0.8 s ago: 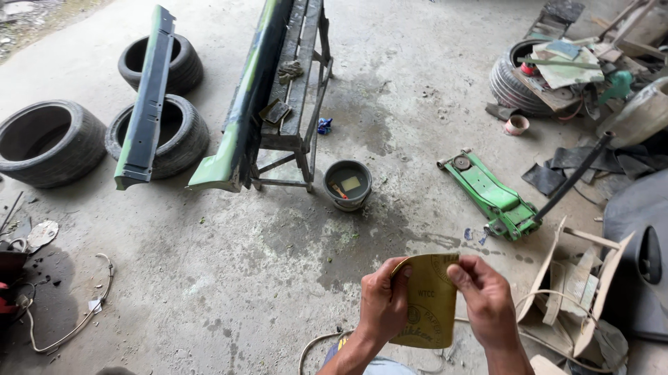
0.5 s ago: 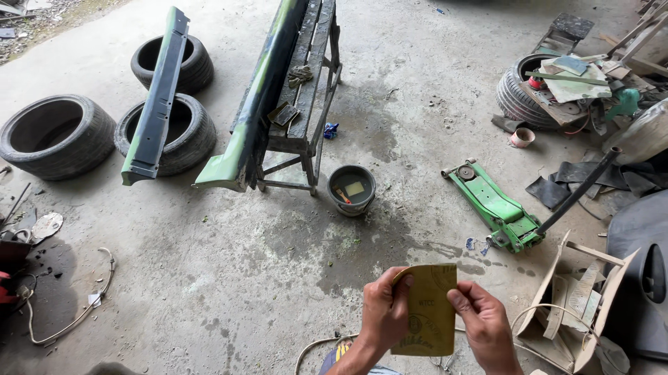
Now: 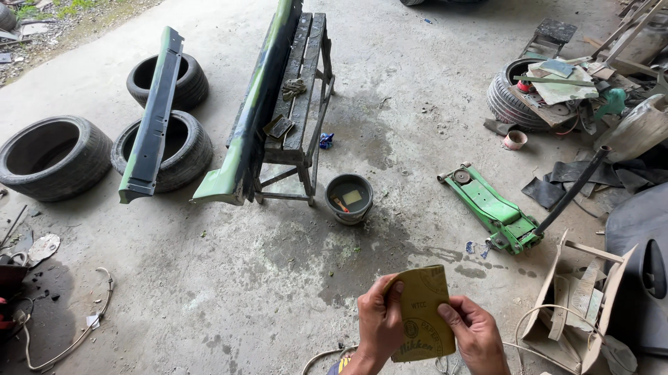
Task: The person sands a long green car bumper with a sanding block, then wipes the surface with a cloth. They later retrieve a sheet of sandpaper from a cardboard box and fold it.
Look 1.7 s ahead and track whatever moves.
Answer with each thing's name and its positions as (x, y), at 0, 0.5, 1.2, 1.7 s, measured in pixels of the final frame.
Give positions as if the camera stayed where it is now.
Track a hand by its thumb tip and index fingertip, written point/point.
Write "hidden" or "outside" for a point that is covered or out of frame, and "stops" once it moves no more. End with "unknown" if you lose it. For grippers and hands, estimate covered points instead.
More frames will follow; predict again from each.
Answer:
olive-brown folded sandpaper sheet: (423, 312) (415, 309) (409, 352) (421, 337)
left hand: (397, 291)/(407, 288) (388, 289)/(398, 285) (396, 334)/(393, 334) (391, 325)/(396, 309)
right hand: (442, 316)/(435, 317) (441, 322)/(434, 327) (415, 340)/(412, 340) (440, 338)/(439, 334)

